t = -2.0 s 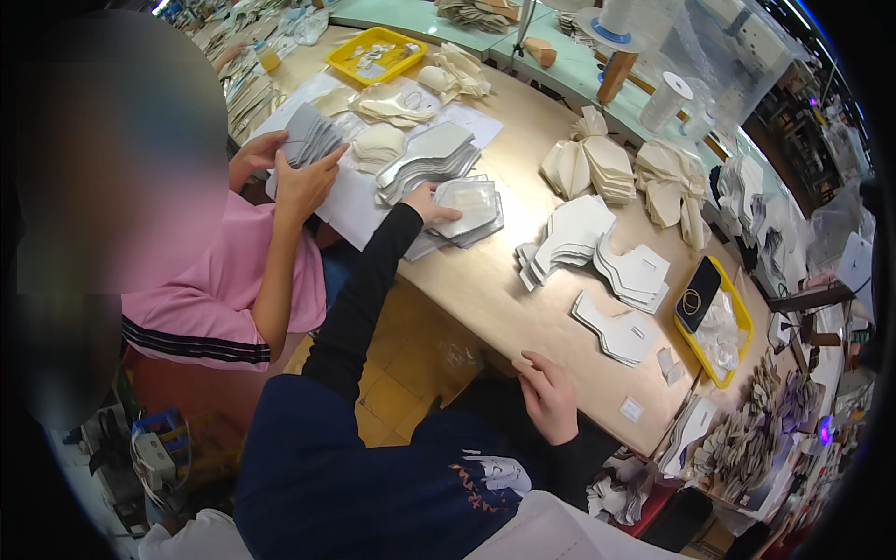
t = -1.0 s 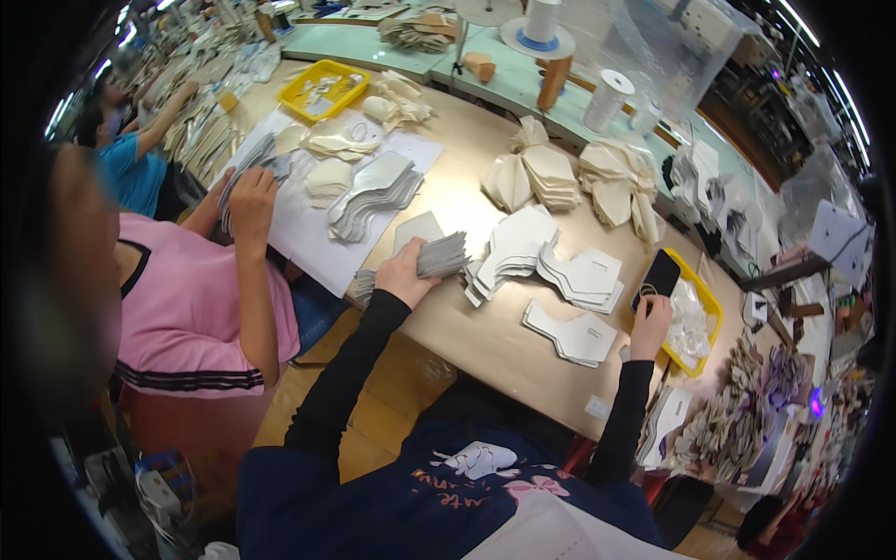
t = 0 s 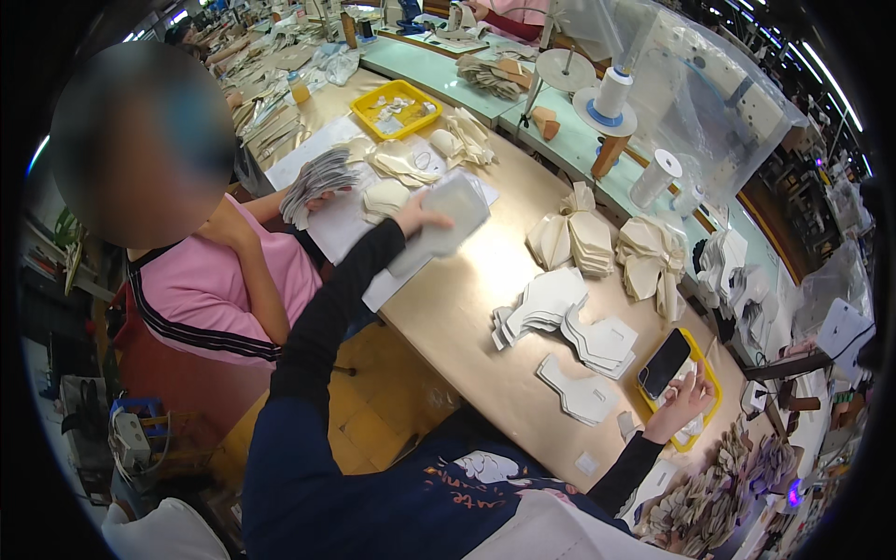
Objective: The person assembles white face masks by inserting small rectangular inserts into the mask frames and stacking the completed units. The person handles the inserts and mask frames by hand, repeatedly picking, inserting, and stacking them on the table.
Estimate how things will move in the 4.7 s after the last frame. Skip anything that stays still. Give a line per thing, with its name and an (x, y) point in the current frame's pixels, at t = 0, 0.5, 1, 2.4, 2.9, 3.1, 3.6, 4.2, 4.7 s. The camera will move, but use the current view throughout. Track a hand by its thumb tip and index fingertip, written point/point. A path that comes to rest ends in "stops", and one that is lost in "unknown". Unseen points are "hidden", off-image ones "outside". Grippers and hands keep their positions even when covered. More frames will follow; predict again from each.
stack of grey fabric cutouts: (442, 224) (425, 219) (437, 235) (468, 257) (469, 266) (469, 257) (450, 321) (466, 417) (424, 319)
rubber band: hidden hidden hidden hidden hidden hidden (540, 284) (516, 292) (496, 298)
left hand: (450, 223)/(449, 200) (434, 211)/(424, 214) (448, 231)/(433, 222) (469, 290)/(454, 228) (467, 298)/(469, 234) (468, 289)/(462, 231) (414, 307)/(452, 295) (488, 395)/(505, 358) (377, 326)/(416, 290)
right hand: (693, 374)/(701, 373) (666, 379)/(687, 360) (511, 260)/(493, 258) (474, 213)/(468, 228) (489, 222)/(489, 209) (492, 221)/(495, 203) (521, 305)/(528, 254) (496, 450)/(450, 401) (653, 306)/(599, 256)

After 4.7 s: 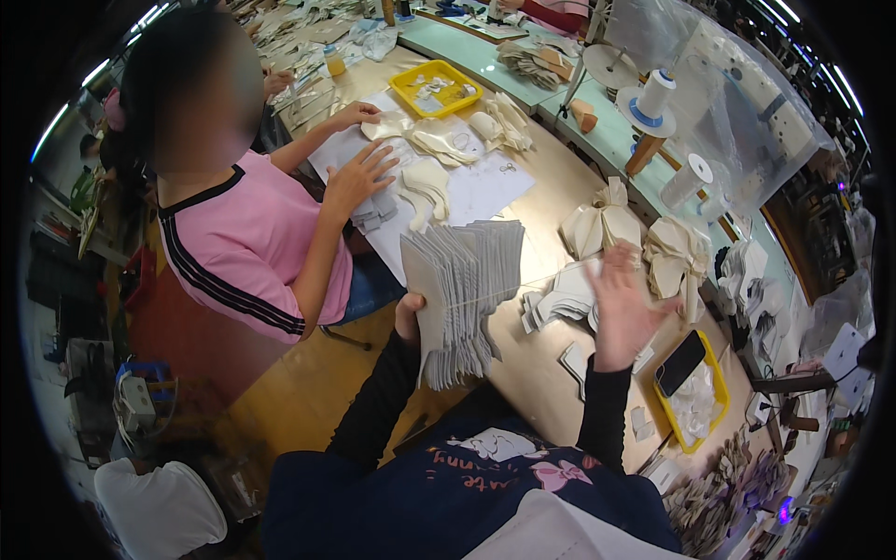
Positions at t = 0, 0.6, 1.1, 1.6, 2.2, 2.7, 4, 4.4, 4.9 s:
stack of grey fabric cutouts: (459, 297) (496, 389) (492, 401) (478, 349) (521, 342) (670, 356) (756, 265) stops
rubber band: (532, 281) hidden hidden (478, 361) (526, 350) hidden hidden hidden hidden
left hand: (413, 300)/(452, 268) (493, 394)/(515, 374) (495, 408)/(501, 373) (472, 354)/(475, 319) (516, 355)/(497, 309) (513, 380)/(509, 392) (509, 392)/(501, 405) (554, 297)/(559, 287) (590, 237)/(587, 199)
right hand: (680, 304)/(633, 251) (523, 408)/(497, 347) (508, 414)/(494, 381) (492, 396)/(498, 388) (532, 358)/(537, 326) (705, 360)/(689, 336) (769, 249)/(785, 249) (624, 231)/(637, 229) (610, 242)/(619, 231)

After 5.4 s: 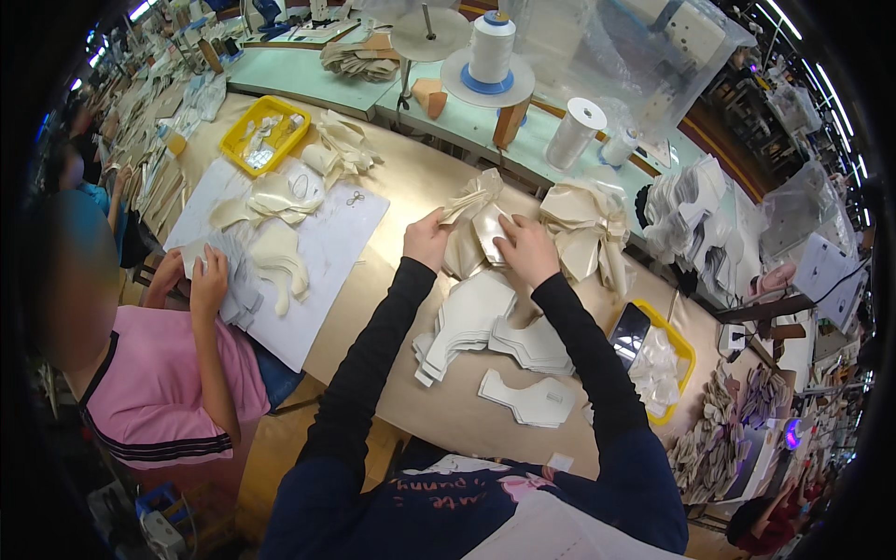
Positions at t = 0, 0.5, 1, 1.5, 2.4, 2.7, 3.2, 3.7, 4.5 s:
tied bundle of cream cutouts: (476, 227) (475, 230) (479, 227) (478, 226) (470, 227) (456, 241) (462, 237) stops
small stack of cream cutouts: (459, 210) (401, 242) (365, 255) (355, 276) (355, 276) (355, 276) (355, 276) hidden hidden
small stack of cream cutouts: hidden hidden hidden hidden (465, 257) (431, 291) (349, 212) (369, 242) (373, 250)
left hand: (450, 223)/(451, 209) (383, 247)/(383, 231) (404, 293)/(387, 263) (502, 273)/(497, 238) (467, 264)/(464, 248) (449, 292)/(448, 274) (376, 251)/(368, 220) (426, 268)/(417, 247) (473, 244)/(472, 234)
right hand: (498, 242)/(502, 218) (500, 239)/(502, 217) (503, 237)/(520, 209) (511, 247)/(525, 225) (508, 240)/(501, 224) (499, 244)/(491, 222) (494, 243)/(489, 224) (497, 243)/(504, 220) (486, 245)/(477, 229)

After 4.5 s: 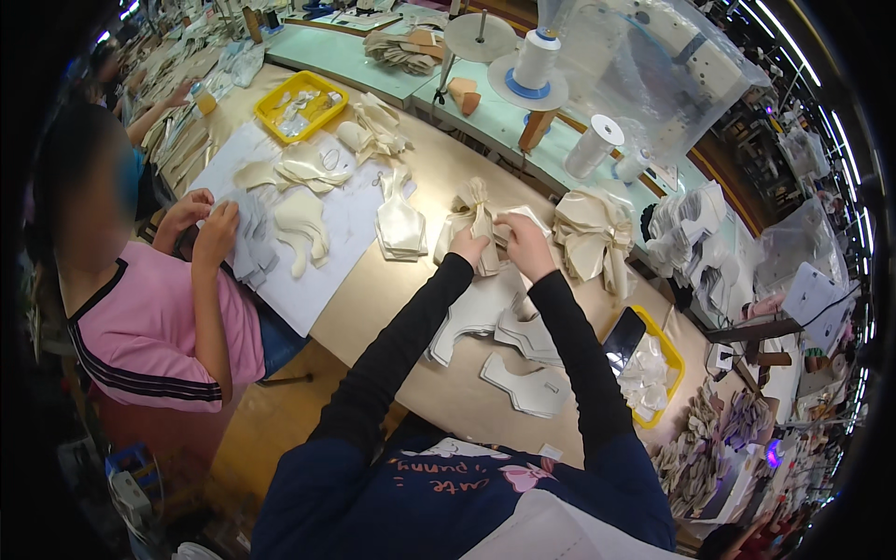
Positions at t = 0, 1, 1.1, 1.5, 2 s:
tied bundle of cream cutouts: (483, 224) (470, 220) (469, 225) (475, 221) (461, 223)
small stack of cream cutouts: (483, 235) (468, 294) (457, 310) (398, 193) (402, 193)
left hand: (487, 233)/(487, 224) (460, 282)/(466, 284) (444, 292)/(451, 288) (432, 224)/(402, 201) (423, 221)/(385, 202)
right hand: (502, 233)/(495, 217) (490, 213)/(484, 192) (490, 211)/(485, 194) (500, 198)/(501, 186) (467, 203)/(482, 188)

